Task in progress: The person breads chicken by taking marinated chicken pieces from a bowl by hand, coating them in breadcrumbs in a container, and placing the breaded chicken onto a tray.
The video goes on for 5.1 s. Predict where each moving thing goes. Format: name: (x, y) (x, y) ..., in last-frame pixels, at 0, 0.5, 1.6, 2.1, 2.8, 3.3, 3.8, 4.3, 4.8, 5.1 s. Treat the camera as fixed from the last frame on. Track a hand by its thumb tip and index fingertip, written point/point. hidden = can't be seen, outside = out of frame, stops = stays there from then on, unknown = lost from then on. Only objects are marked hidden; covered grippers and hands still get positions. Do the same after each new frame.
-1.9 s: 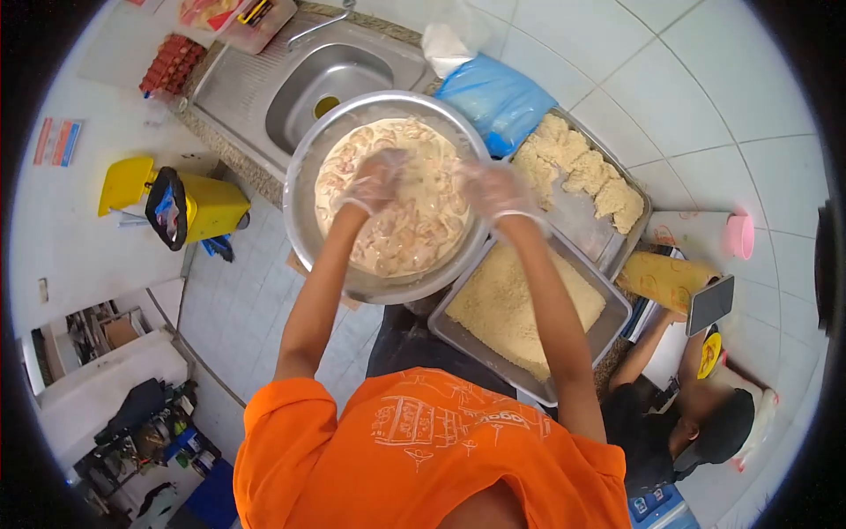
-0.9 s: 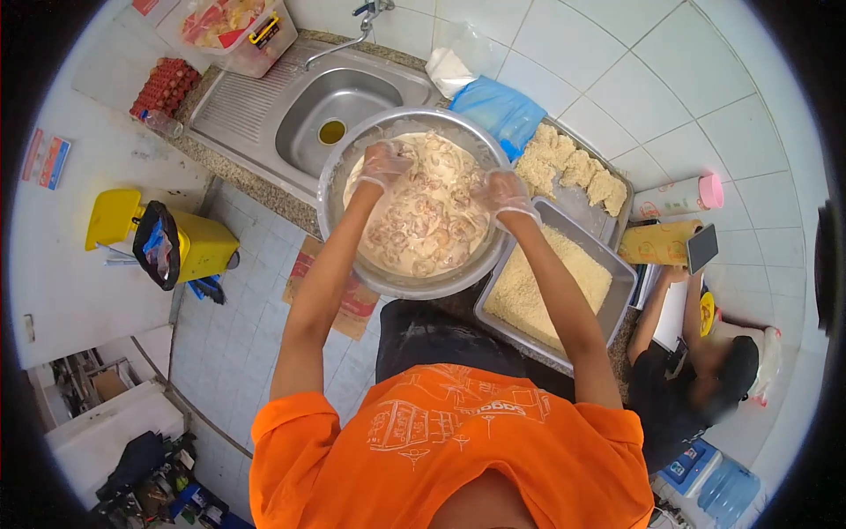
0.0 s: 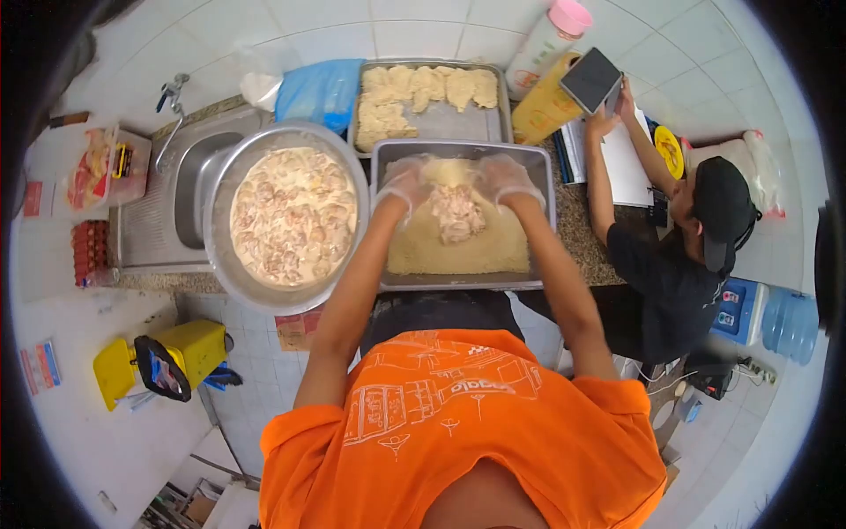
chicken piece: (448, 212) (443, 198) (465, 197) (450, 197) (434, 198) (433, 217) (452, 198) (423, 108) (399, 122) hidden
chicken piece: (468, 212) (486, 201) (481, 197) (480, 197) (479, 197) (479, 216) (498, 186) (453, 101) (425, 124) hidden
left hand: (428, 183)/(418, 174) (454, 218)/(443, 215) (455, 200)/(461, 188) (464, 229)/(455, 225) (450, 229)/(445, 200) (420, 224)/(426, 207) (446, 190)/(451, 170) (413, 111)/(425, 95) (397, 110)/(393, 106) (375, 128)/(377, 120)
right hand: (479, 180)/(484, 173) (483, 211)/(494, 213) (489, 206)/(480, 186) (501, 211)/(493, 221) (465, 210)/(467, 186) (495, 223)/(498, 206) (508, 197)/(510, 175) (469, 106)/(462, 92) (440, 118)/(441, 114) (435, 118)/(426, 112)

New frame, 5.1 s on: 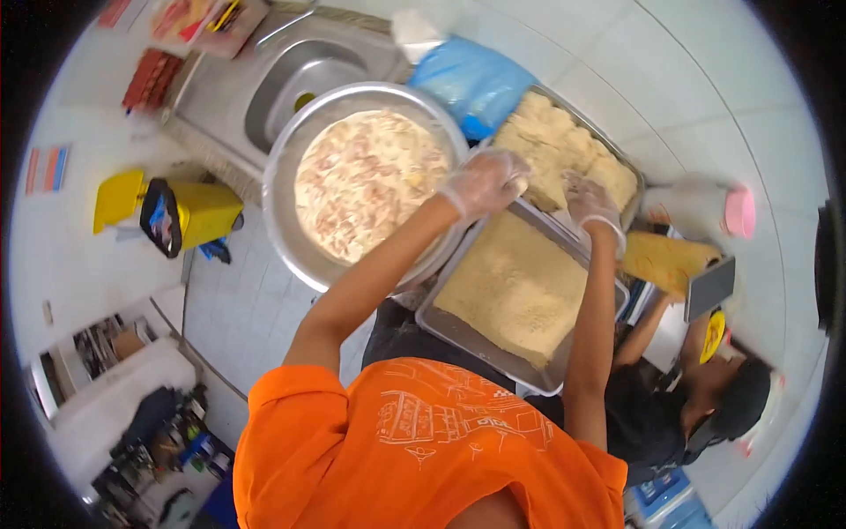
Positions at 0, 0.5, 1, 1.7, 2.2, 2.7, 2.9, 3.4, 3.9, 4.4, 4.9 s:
chicken piece: hidden hidden (336, 194) (367, 205) (523, 283) (528, 260) (519, 266) (519, 271) (513, 282) (534, 265) (510, 276)
chicken piece: hidden hidden (365, 185) (406, 209) (541, 295) (559, 289) (547, 284) (534, 281) (545, 306) (558, 288) (538, 295)
left hand: (515, 183)/(521, 173) (330, 210)/(329, 193) (340, 208)/(336, 189) (361, 214)/(359, 190) (520, 266)/(526, 242) (525, 280)/(513, 268) (519, 286)/(531, 257) (505, 276)/(520, 257) (472, 302)/(484, 299) (520, 298)/(529, 279) (505, 319)/(512, 288)
right hand: (567, 195)/(562, 180) (368, 176)/(376, 173) (364, 191)/(370, 171) (427, 214)/(438, 178) (566, 282)/(576, 271) (552, 301)/(563, 302) (529, 287)/(556, 270) (535, 297)/(551, 281) (546, 343)/(554, 327) (532, 293)/(544, 292) (503, 307)/(523, 286)

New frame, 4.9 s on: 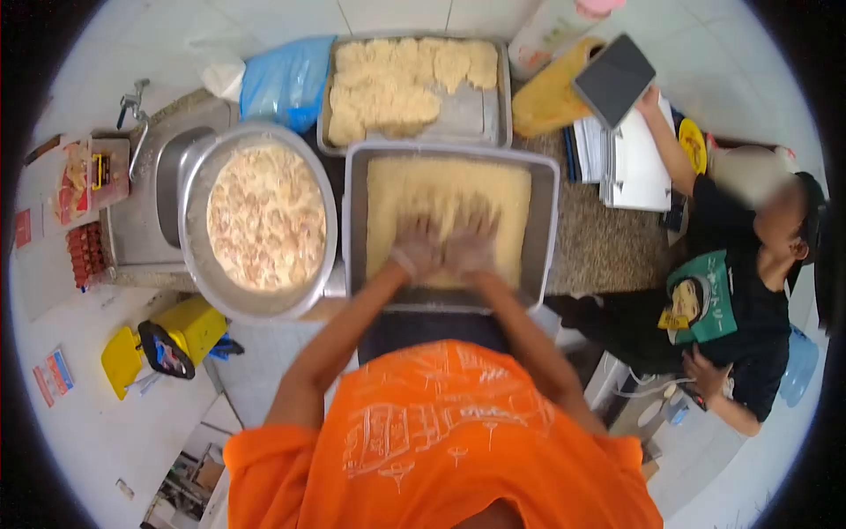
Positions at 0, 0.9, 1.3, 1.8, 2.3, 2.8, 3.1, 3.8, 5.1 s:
chicken piece: (423, 212) (415, 243) (435, 161) (424, 77) hidden hidden hidden hidden hidden
chicken piece: (468, 212) (494, 269) (513, 161) (454, 78) hidden hidden hidden hidden hidden
chicken piece: hidden hidden hidden hidden hidden hidden (257, 211) (254, 213) (420, 192)
chicken piece: hidden hidden hidden hidden hidden hidden (264, 190) (277, 205) (467, 190)
left hand: (445, 253)/(435, 221) (409, 249)/(410, 220) (419, 177)/(425, 131) (415, 79)/(429, 60) (301, 166)/(304, 146) (257, 223)/(255, 218) (255, 231)/(250, 225) (231, 255)/(219, 233) (437, 217)/(429, 179)
right hand: (446, 243)/(454, 212) (504, 274)/(509, 244) (533, 172)/(530, 143) (464, 85)/(465, 77) (340, 146)/(339, 136) (236, 189)/(237, 183) (244, 205)/(248, 191) (265, 229)/(260, 192) (448, 201)/(461, 171)

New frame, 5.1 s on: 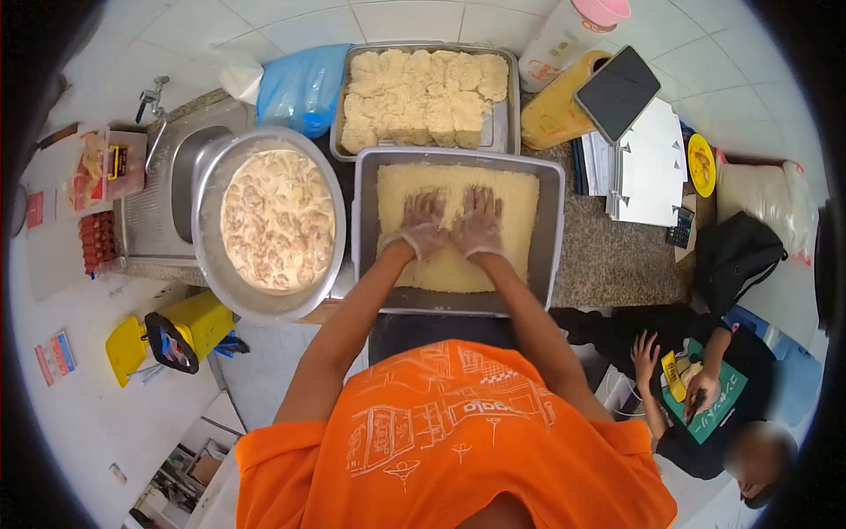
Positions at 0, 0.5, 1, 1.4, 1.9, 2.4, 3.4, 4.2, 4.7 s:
chicken piece: (430, 201) (450, 204) (436, 206) (434, 200) (432, 198) (432, 225) (461, 100) hidden hidden
chicken piece: (475, 201) (469, 212) (481, 211) (489, 207) (484, 206) (479, 238) (493, 106) hidden hidden
left hand: (445, 226)/(438, 189) (436, 218)/(446, 192) (425, 274)/(431, 262) (453, 210)/(450, 185) (449, 224)/(447, 201) (422, 248)/(422, 217) (463, 107)/(467, 83) (264, 256)/(259, 251) (278, 266)/(275, 258)
right hand: (456, 211)/(469, 181) (481, 221)/(477, 197) (493, 256)/(496, 257) (469, 219)/(487, 199) (463, 222)/(464, 196) (491, 253)/(500, 229) (507, 108)/(500, 88) (286, 236)/(283, 228) (301, 245)/(293, 239)

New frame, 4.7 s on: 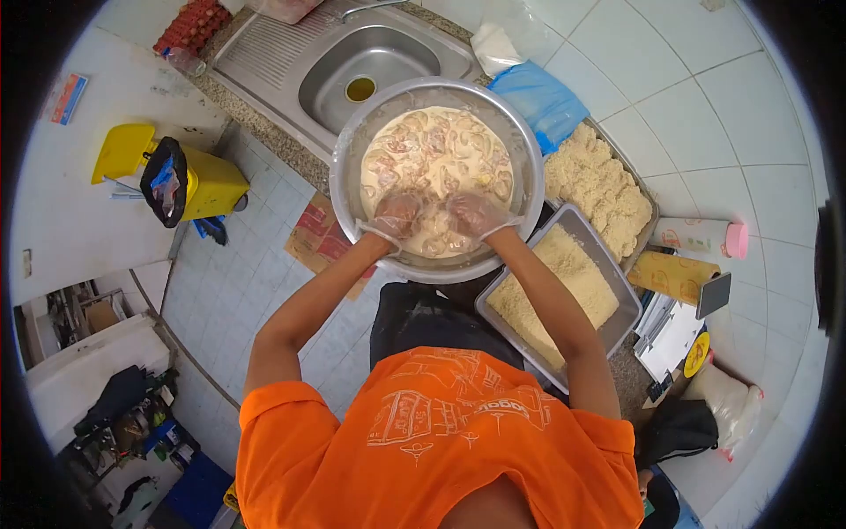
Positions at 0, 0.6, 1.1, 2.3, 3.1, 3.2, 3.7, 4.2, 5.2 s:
chicken piece: (416, 209) (486, 219) (546, 265) (546, 265) (546, 265) (544, 265) (537, 266) (539, 278) (586, 141)
chicken piece: (453, 209) (531, 234) (584, 288) (584, 288) (584, 288) (584, 288) hidden hidden hidden
left hand: (417, 218)/(414, 208) (497, 237)/(497, 215) (541, 274)/(535, 268) (528, 278)/(528, 270) (533, 320)/(533, 316) (526, 310)/(527, 304) (536, 284)/(538, 279) (518, 281)/(521, 272) (511, 289)/(521, 274)
right hand: (452, 220)/(446, 208) (555, 237)/(560, 228) (597, 312)/(596, 315) (559, 321)/(572, 301) (562, 315)/(557, 316) (580, 294)/(580, 293) (535, 277)/(546, 254) (549, 298)/(557, 283) (595, 146)/(597, 148)

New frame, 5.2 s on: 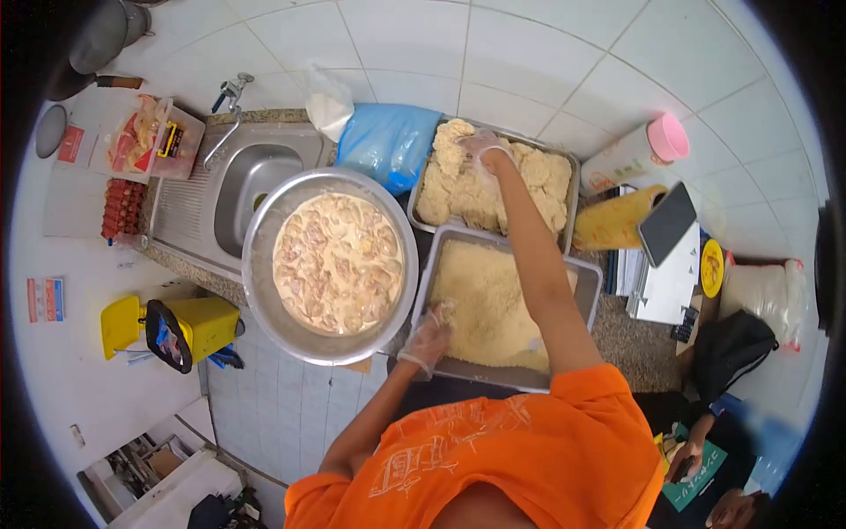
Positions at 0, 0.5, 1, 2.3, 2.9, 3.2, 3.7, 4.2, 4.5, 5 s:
chicken piece: hidden hidden (516, 294) (483, 306) (462, 285) (466, 292) (460, 297) (455, 302) (471, 297) (469, 309)
left hand: (445, 326)/(449, 308) (452, 325)/(453, 308) (479, 320)/(467, 296) (452, 314)/(443, 299) (449, 306)/(442, 286) (444, 304)/(436, 287) (461, 355)/(457, 355) (442, 301)/(436, 283) (438, 305)/(434, 287) (439, 312)/(439, 298)
right hand: (458, 144)/(467, 142) (493, 234)/(505, 231) (511, 307)/(522, 277) (464, 319)/(471, 294) (445, 302)/(449, 273) (458, 305)/(460, 284) (512, 336)/(517, 330) (446, 310)/(451, 309) (464, 300)/(470, 290) (474, 338)/(470, 312)

